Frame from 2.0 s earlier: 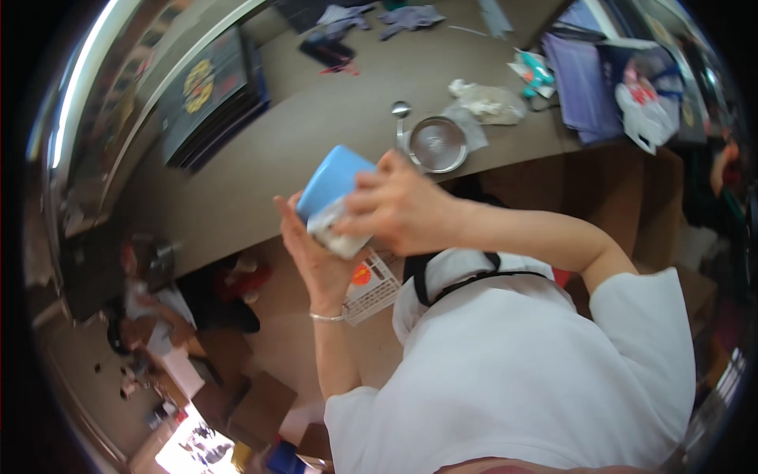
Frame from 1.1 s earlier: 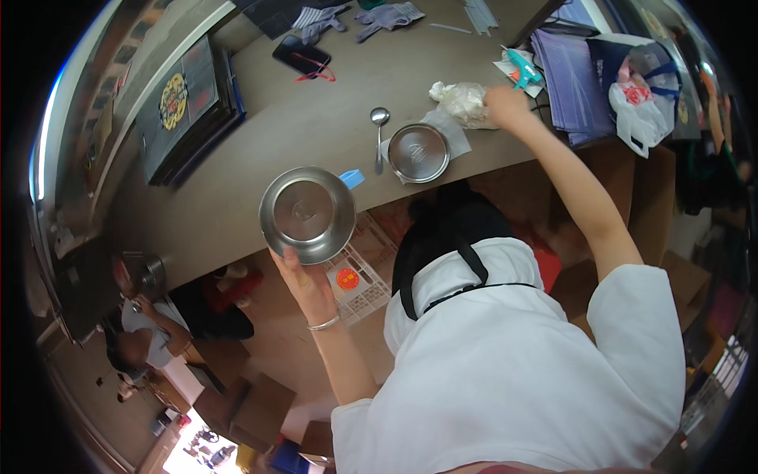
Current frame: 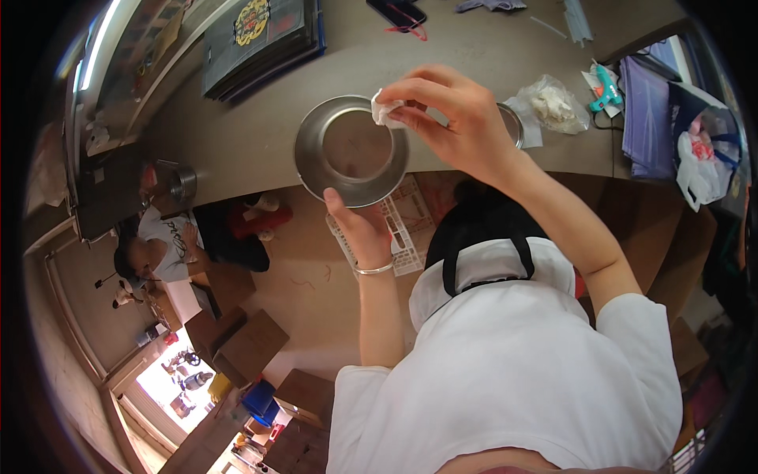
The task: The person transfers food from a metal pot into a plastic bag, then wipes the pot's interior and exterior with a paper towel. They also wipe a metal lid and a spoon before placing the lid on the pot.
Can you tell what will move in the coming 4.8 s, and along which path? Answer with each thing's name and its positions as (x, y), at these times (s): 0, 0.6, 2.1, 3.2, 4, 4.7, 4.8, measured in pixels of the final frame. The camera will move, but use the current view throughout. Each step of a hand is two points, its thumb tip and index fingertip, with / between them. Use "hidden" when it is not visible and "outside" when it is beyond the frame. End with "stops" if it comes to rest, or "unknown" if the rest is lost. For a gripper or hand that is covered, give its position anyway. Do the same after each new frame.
blue steel pot with handle: (351, 150) (353, 147) (368, 151) (417, 150) (441, 110) (451, 160) (444, 175)
small white tissue wad: (385, 109) (377, 197) (319, 207) (450, 199) (659, 115) (654, 123) (654, 123)
left hand: (329, 189)/(331, 160) (357, 185)/(301, 176) (308, 220)/(333, 171) (391, 163)/(363, 132) (430, 113)/(386, 103) (446, 176)/(396, 177) (438, 195)/(392, 194)
right hand: (397, 118)/(393, 99) (391, 185)/(373, 176) (336, 202)/(321, 201) (462, 200)/(451, 197) (646, 112)/(641, 103) (616, 88)/(608, 88) (593, 82)/(586, 78)

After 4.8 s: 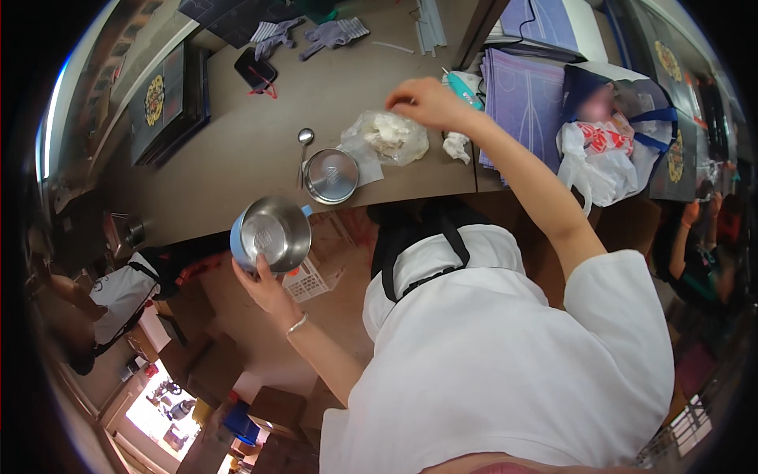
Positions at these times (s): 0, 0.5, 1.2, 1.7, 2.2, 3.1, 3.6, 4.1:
blue steel pot with handle: (271, 236) (255, 271) (251, 257) (257, 252) (260, 212) (254, 213) (252, 209) (243, 212)
small white tissue wad: (456, 147) (450, 160) (362, 155) hidden hidden hidden hidden hidden
white paper towel: hidden hidden hidden hidden hidden (287, 194) (273, 186) (261, 222)
left hand: (259, 258)/(239, 256) (246, 286)/(232, 286) (239, 272)/(224, 269) (242, 267)/(230, 263) (242, 233)/(223, 227) (261, 233)/(217, 221) (247, 227)/(216, 206) (237, 237)/(204, 212)
right hand: (404, 107)/(400, 104) (451, 142)/(455, 137) (388, 144)/(384, 137) (439, 118)/(431, 108) (602, 90)/(605, 91) (315, 207)/(283, 199) (297, 215)/(276, 206) (291, 252)/(256, 239)

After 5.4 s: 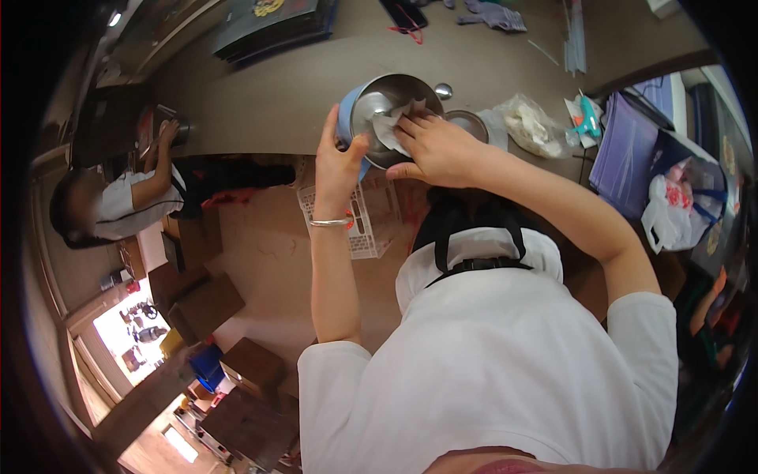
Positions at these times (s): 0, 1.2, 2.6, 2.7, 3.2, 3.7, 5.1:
blue steel pot with handle: (388, 120) (373, 129) (343, 141) (348, 136) (350, 127) (404, 178) (407, 161)
white paper towel: (394, 127) (403, 134) (401, 182) (389, 201) (340, 170) (342, 130) (432, 102)
left hand: (365, 137)/(338, 113) (366, 152)/(317, 132) (312, 174)/(329, 147) (316, 174)/(341, 143) (345, 173)/(366, 134) (362, 189)/(379, 170) (349, 180)/(351, 123)
right hand: (392, 176)/(399, 139) (428, 155)/(405, 148) (445, 218)/(398, 209) (435, 223)/(394, 213) (358, 166)/(319, 110) (350, 119)/(344, 117) (447, 95)/(415, 95)

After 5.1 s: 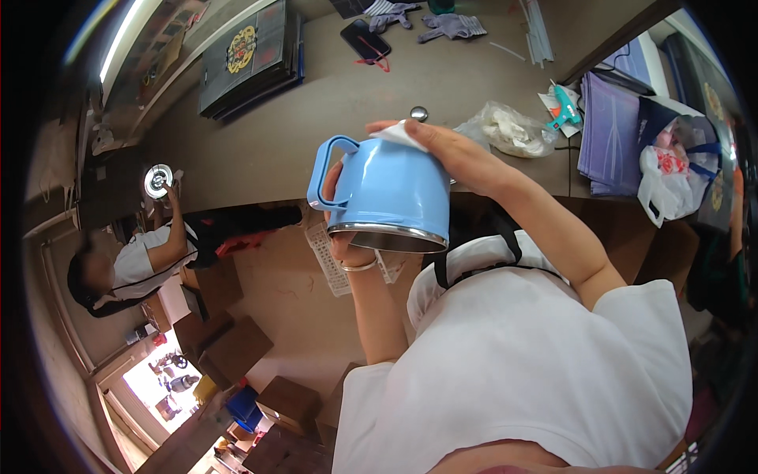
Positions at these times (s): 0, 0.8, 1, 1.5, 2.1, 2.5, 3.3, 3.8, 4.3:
blue steel pot with handle: (388, 194) (384, 137) (378, 152) (366, 153) (368, 152) (368, 143) (390, 178) (390, 190) (391, 176)
white paper towel: (399, 134) (456, 156) (467, 132) (362, 150) (382, 142) (429, 97) (447, 132) (423, 206) (415, 139)
left hand: (337, 223)/(332, 168) (319, 170)/(342, 190) (298, 173)/(325, 207) (328, 179)/(359, 196) (329, 177)/(359, 193) (326, 200)/(361, 230) (321, 180)/(346, 222) (316, 183)/(337, 224) (318, 162)/(345, 196)
right hand: (409, 127)/(385, 130) (433, 115)/(418, 126) (456, 110)/(443, 101) (364, 151)/(361, 99) (390, 132)/(379, 93) (429, 91)/(397, 81) (472, 148)/(446, 116) (426, 210)/(428, 196) (427, 150)/(415, 129)

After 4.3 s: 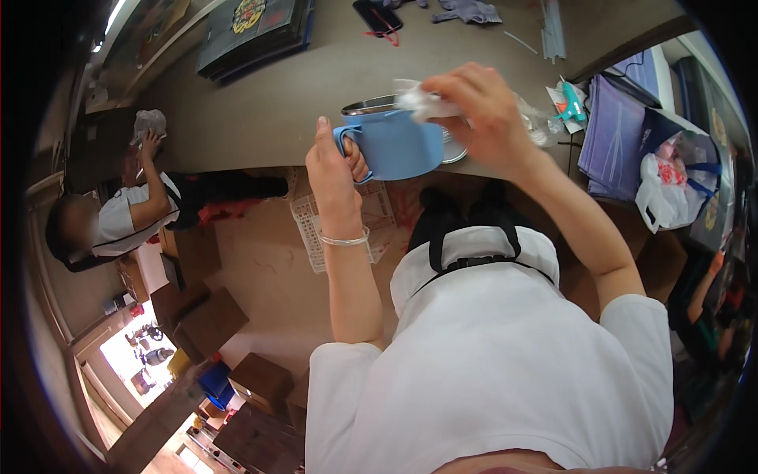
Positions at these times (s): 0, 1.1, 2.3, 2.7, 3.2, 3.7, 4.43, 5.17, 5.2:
blue steel pot with handle: (393, 139) (381, 119) (337, 114) stops
white paper towel: (424, 102) (415, 60) (450, 178) (421, 186) (451, 158) (456, 136) (422, 138) (466, 183) (466, 183)
left hand: (317, 118)/(341, 155) (297, 160)/(331, 195) (338, 141)/(339, 150) (401, 158)/(420, 145) (435, 175)/(436, 148) (438, 121)/(436, 114) (419, 124)/(410, 110) (454, 171)/(451, 156) (455, 170)/(453, 156)
right hand: (434, 116)/(426, 91) (433, 79)/(415, 69) (451, 174)/(449, 181) (414, 180)/(408, 185) (461, 149)/(448, 144) (475, 128)/(471, 125) (442, 145)/(441, 120) (469, 180)/(465, 163) (469, 183)/(465, 167)

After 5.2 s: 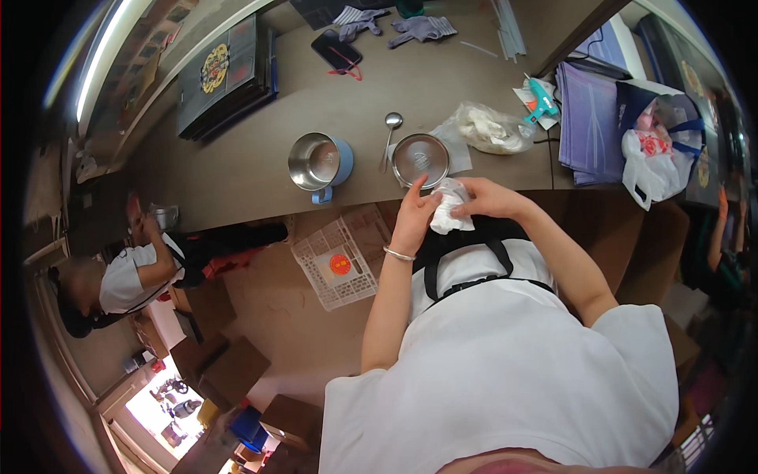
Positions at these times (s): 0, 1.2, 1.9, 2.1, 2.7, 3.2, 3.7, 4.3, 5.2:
round metal lid: (419, 162) (392, 147) (391, 143) (388, 151) (394, 163) (392, 175) (394, 165) (393, 152) (408, 131)
white paper towel: (450, 206) (368, 158) (397, 155) (394, 135) (415, 144) (420, 161) (413, 188) (407, 178) (371, 165)
left hand: (437, 195)/(434, 181) (351, 145)/(351, 136) (345, 131)/(350, 128) (341, 130)/(347, 129) (356, 135)/(357, 137) (369, 135)/(368, 125) (354, 138)/(358, 129) (342, 123)/(357, 124) (308, 156)/(371, 154)
right hand: (453, 206)/(447, 190) (400, 201)/(383, 175) (396, 204)/(389, 157) (393, 196)/(387, 141) (411, 199)/(413, 161) (443, 180)/(434, 180) (435, 198)/(418, 195) (419, 199)/(397, 178) (401, 195)/(378, 187)

